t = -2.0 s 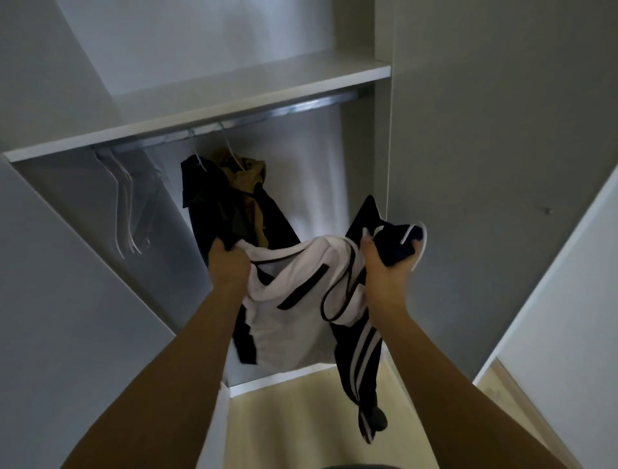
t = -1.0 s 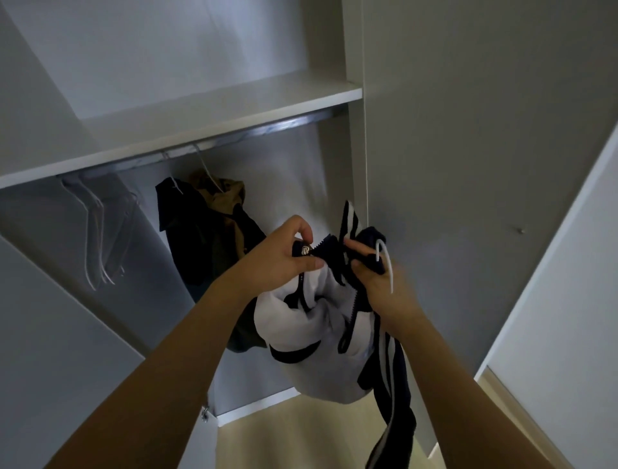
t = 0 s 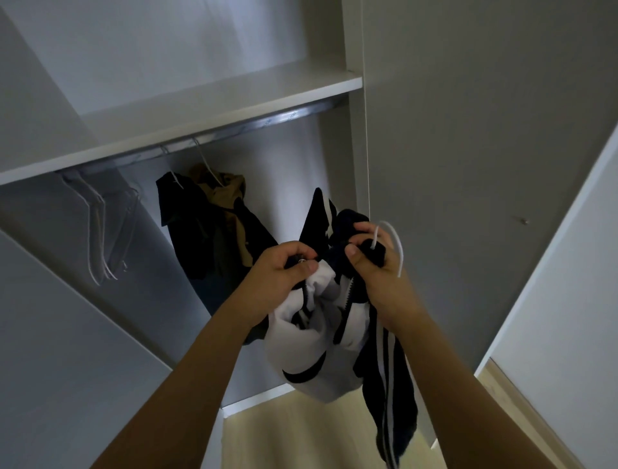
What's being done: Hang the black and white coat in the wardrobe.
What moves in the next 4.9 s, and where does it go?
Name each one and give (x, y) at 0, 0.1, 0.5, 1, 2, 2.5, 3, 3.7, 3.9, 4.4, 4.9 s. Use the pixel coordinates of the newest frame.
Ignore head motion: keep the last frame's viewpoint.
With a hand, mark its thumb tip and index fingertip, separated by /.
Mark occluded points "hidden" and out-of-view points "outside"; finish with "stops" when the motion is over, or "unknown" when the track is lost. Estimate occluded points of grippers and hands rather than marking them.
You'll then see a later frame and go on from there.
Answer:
black and white coat: (338, 319) (336, 323) (341, 324) (344, 313) (357, 363) (358, 366) (357, 357) (353, 356) (349, 348) (348, 337) (344, 319)
white clothes hanger: (384, 238) (378, 240) (400, 231) (399, 224) (365, 244) (368, 237) (364, 226) (349, 229) (355, 219) (348, 208) (345, 186)
left hand: (313, 262)/(317, 258) (313, 253)/(318, 252) (303, 283)/(313, 278) (292, 247)/(291, 238) (315, 261)/(321, 254) (318, 269)/(324, 263) (311, 280)/(310, 267) (307, 276)/(304, 275) (290, 274)/(291, 275) (305, 268)/(301, 277) (301, 252)/(295, 264)
right hand: (347, 249)/(349, 238) (343, 255)/(347, 236) (364, 240)/(367, 215) (368, 232)/(359, 238) (331, 278)/(335, 287) (332, 272)/(332, 277) (333, 261)/(325, 261) (322, 261)/(315, 263) (325, 251)/(320, 250) (321, 241)/(314, 242) (317, 220)/(310, 223)

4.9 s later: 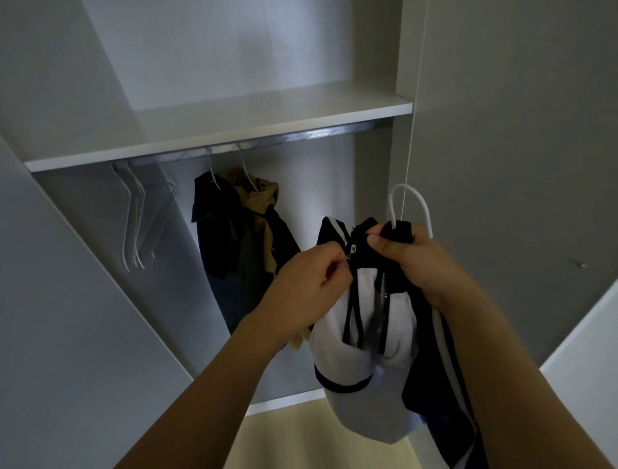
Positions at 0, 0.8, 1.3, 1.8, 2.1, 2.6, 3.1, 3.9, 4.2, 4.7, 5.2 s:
black and white coat: (384, 338) (390, 300) (394, 311) (387, 304) (402, 290) (374, 317) (367, 328) (370, 326) (374, 327) (382, 324) (401, 326)
white clothes hanger: (399, 207) (397, 159) (396, 171) (383, 158) (411, 130) (422, 170) (384, 232) (385, 238) (384, 241) (403, 224) (402, 200)
left hand: (346, 265)/(339, 276) (340, 211)/(339, 212) (361, 244)/(344, 252) (322, 247)/(327, 254) (357, 271)/(346, 283) (304, 213)/(310, 215) (316, 216)/(326, 212) (306, 231)/(320, 228) (315, 232)/(333, 235) (319, 224)/(323, 230) (366, 248)/(355, 269)
right hand: (365, 236)/(359, 238) (366, 187)/(364, 194) (365, 199)/(362, 205) (358, 188)/(357, 199) (376, 163)/(375, 168) (397, 201)/(386, 189) (347, 257)/(344, 256) (356, 254)/(355, 249) (353, 258)/(353, 257) (371, 246)/(373, 261) (372, 235)/(379, 234)

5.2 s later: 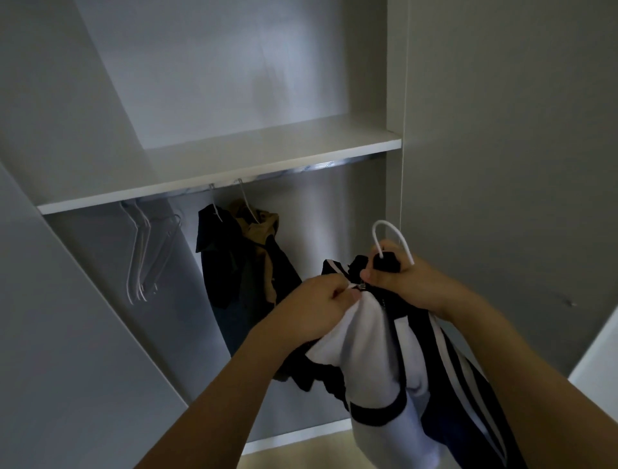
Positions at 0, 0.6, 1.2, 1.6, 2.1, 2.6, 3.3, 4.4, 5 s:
black and white coat: (391, 367) (357, 352) (354, 351) (354, 356) (336, 349) (345, 334) (337, 347) (328, 394) (319, 388)
white clothes hanger: (387, 238) (414, 206) (385, 196) (378, 205) (407, 216) (403, 208) (373, 236) (363, 298) (340, 302)
left hand: (355, 285)/(344, 306) (321, 303)/(311, 314) (339, 283)/(335, 298) (338, 262)/(336, 279) (332, 295)/(339, 291) (299, 251)/(310, 236) (290, 260)/(294, 252) (292, 299)/(293, 293) (280, 296)/(285, 292)
right hand: (359, 272)/(366, 271) (383, 236)/(387, 236) (354, 225)/(366, 224) (348, 233)/(363, 226) (379, 223)/(369, 216) (380, 225)/(361, 226) (324, 244)/(321, 248) (321, 298)/(316, 293) (297, 306)/(294, 310)

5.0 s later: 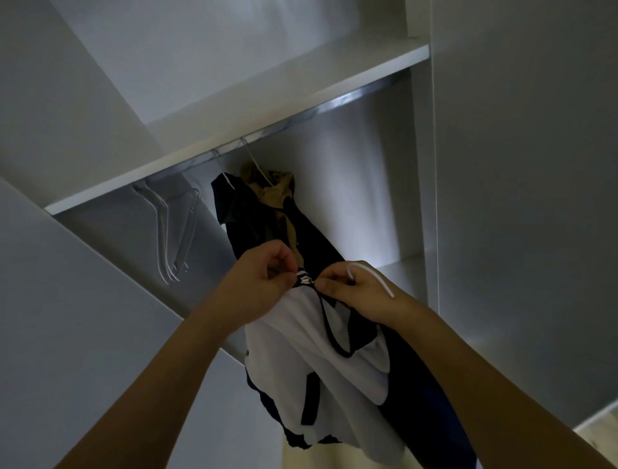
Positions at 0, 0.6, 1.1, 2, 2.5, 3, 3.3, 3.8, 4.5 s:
black and white coat: (348, 372) (339, 351) (334, 351) (331, 363) (327, 366) (330, 366) (328, 364) (331, 360) (342, 337)
white clothes hanger: (365, 272) (359, 241) (352, 225) (349, 238) (346, 250) (347, 253) (344, 263) (354, 243) (395, 201)
left hand: (293, 274)/(296, 270) (302, 255)/(293, 270) (285, 251)/(285, 261) (273, 266)/(272, 272) (269, 275)/(268, 277) (265, 270)/(262, 278) (271, 267)/(268, 274) (289, 274)/(280, 283) (257, 274)/(254, 277)
right hand: (315, 282)/(313, 286) (318, 250)/(323, 265) (308, 251)/(325, 266) (304, 275)/(294, 272) (291, 277)/(283, 268) (297, 270)/(289, 267) (279, 285)/(292, 280) (305, 263)/(309, 274) (344, 213)/(345, 228)

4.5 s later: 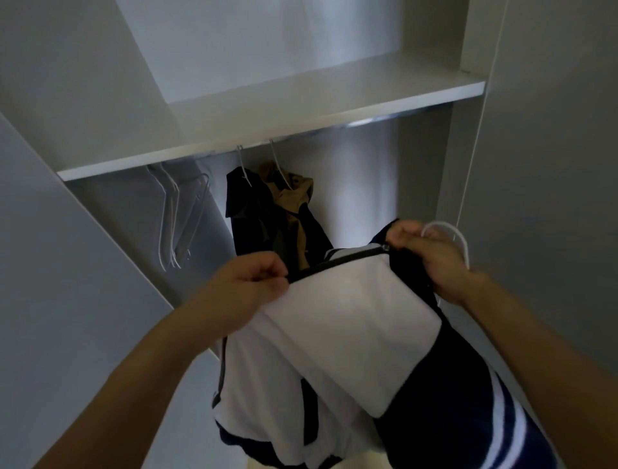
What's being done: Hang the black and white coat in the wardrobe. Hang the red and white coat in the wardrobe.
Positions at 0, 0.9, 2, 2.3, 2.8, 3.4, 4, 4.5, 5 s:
black and white coat: (372, 363) (386, 359) (361, 286) (379, 257) (343, 230) (328, 255) (351, 274) stops
white clothes hanger: (444, 232) (383, 227) (356, 198) (340, 177) (299, 146) (291, 153) (291, 153) hidden hidden
left hand: (288, 282)/(288, 285) (324, 286)/(328, 264) (340, 273)/(347, 282) (369, 237)/(372, 237) (326, 193)/(321, 188) (316, 202)/(317, 204) (440, 292)/(446, 275) unknown
right hand: (384, 234)/(387, 250) (327, 213)/(336, 240) (332, 172)/(331, 169) (338, 171)/(335, 169) (324, 162)/(322, 159) (344, 190)/(344, 180) (503, 361)/(515, 324) unknown

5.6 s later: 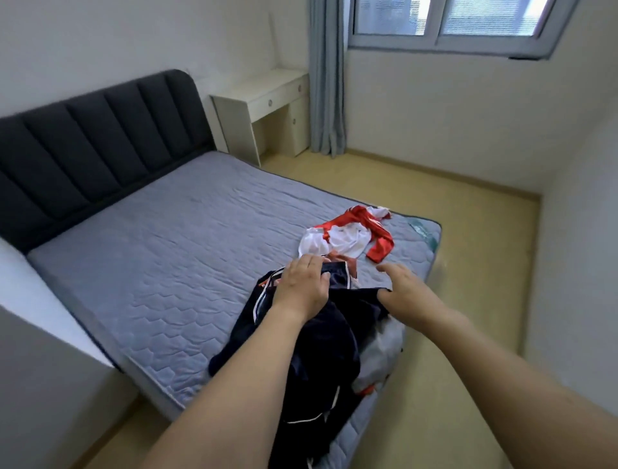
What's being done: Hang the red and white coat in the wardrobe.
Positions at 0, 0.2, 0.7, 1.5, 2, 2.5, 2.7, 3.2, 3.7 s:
red and white coat: (346, 235) (346, 235) (346, 235) (346, 246) (348, 247) (348, 247) (355, 223) (333, 128) (344, 307)
left hand: (325, 274)/(320, 262) (382, 234)/(377, 226) (353, 190)/(346, 189) (327, 236)/(318, 229) (324, 237)/(318, 234) (327, 236)/(322, 235) (334, 217)/(330, 219) (321, 108)/(322, 110) (433, 268)/(423, 226)
right hand: (381, 291)/(376, 266) (436, 247)/(431, 230) (410, 187)/(404, 188) (345, 227)/(346, 223) (344, 226)/(345, 225) (346, 229)/(348, 229) (344, 200)/(348, 206) (312, 96)/(316, 119) (240, 240)/(250, 254)

